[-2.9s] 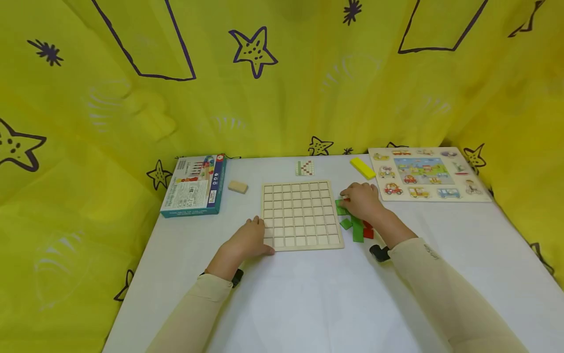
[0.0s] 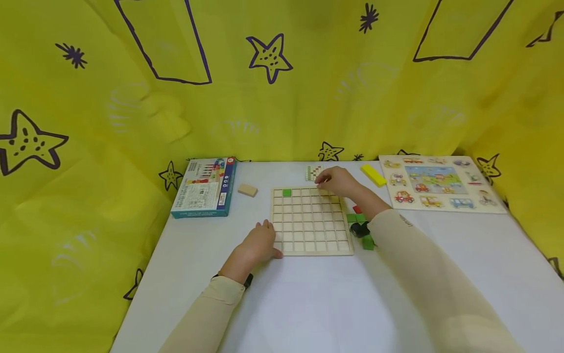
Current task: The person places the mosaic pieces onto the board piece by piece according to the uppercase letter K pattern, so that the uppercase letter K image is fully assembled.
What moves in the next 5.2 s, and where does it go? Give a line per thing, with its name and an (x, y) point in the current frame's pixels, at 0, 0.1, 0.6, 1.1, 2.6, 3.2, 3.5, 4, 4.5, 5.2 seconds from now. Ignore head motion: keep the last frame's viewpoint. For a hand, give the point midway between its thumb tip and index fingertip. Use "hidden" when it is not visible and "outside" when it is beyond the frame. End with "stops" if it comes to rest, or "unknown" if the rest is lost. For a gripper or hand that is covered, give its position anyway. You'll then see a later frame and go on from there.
green square mosaic tile: (352, 218) (352, 218) (352, 218) (351, 217) (289, 196) (287, 199) stops
right hand: (321, 185) (331, 187) (353, 211) (353, 219) (292, 195) (288, 198) (288, 199) (302, 192) (343, 201) (364, 218)

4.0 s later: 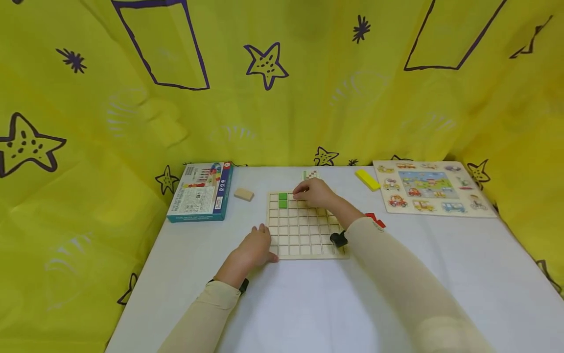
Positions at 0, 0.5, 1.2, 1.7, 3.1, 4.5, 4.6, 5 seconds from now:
green square mosaic tile: (355, 222) (355, 222) (355, 221) (356, 222) (290, 208) (284, 214) stops
right hand: (298, 196) (338, 205) (358, 221) (360, 222) (295, 207) (289, 209) (295, 207) (330, 208)

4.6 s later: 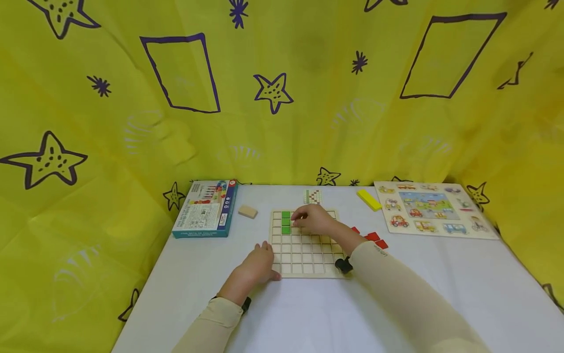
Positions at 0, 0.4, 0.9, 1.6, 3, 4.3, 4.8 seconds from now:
green square mosaic tile: (353, 253) (353, 253) (353, 253) (354, 253) (290, 233) (286, 238) (286, 237)
right hand: (297, 223) (332, 224) (355, 246) (356, 255) (295, 231) (290, 237) (313, 227)

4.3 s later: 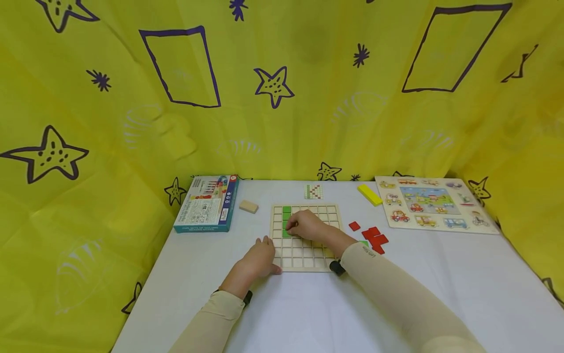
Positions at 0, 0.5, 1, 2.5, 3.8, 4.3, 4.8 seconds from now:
green square mosaic tile: (364, 246) (364, 246) (364, 246) (354, 237) (288, 240) stops
right hand: (291, 232) (314, 222) (349, 233) (357, 235) (290, 237) stops

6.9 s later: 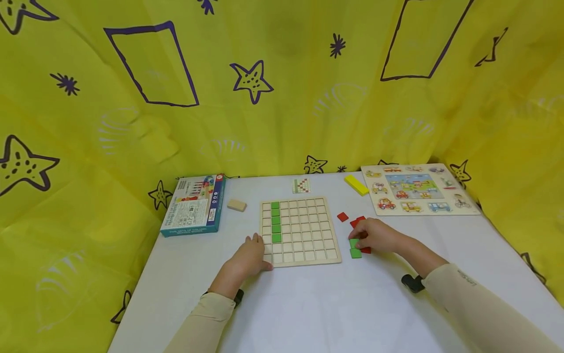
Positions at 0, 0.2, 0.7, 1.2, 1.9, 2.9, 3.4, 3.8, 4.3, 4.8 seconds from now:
green square mosaic tile: (354, 243) (354, 244) (333, 235) (291, 241) (277, 247) stops
right hand: (356, 244) (355, 244) (336, 234) (293, 240) (278, 246) (281, 245) (310, 236) (336, 235) (356, 251) (358, 256)

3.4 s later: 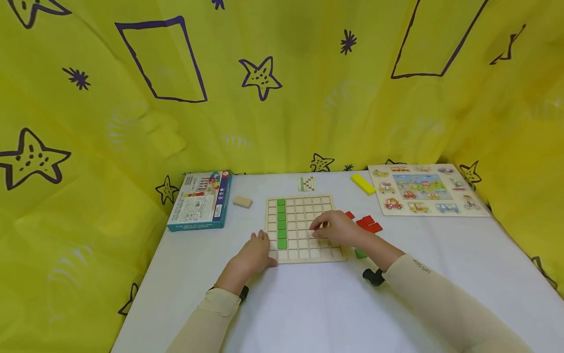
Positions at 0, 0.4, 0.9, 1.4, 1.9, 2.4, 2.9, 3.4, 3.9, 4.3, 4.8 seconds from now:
green square mosaic tile: (360, 253) (360, 253) (360, 252) (361, 252) (354, 245) (319, 237) (293, 245) (284, 254) stops
right hand: (316, 234) (343, 234) (363, 251) (364, 255) (357, 244) (324, 236) (297, 243) (287, 252) (285, 255) (286, 254) (314, 230)

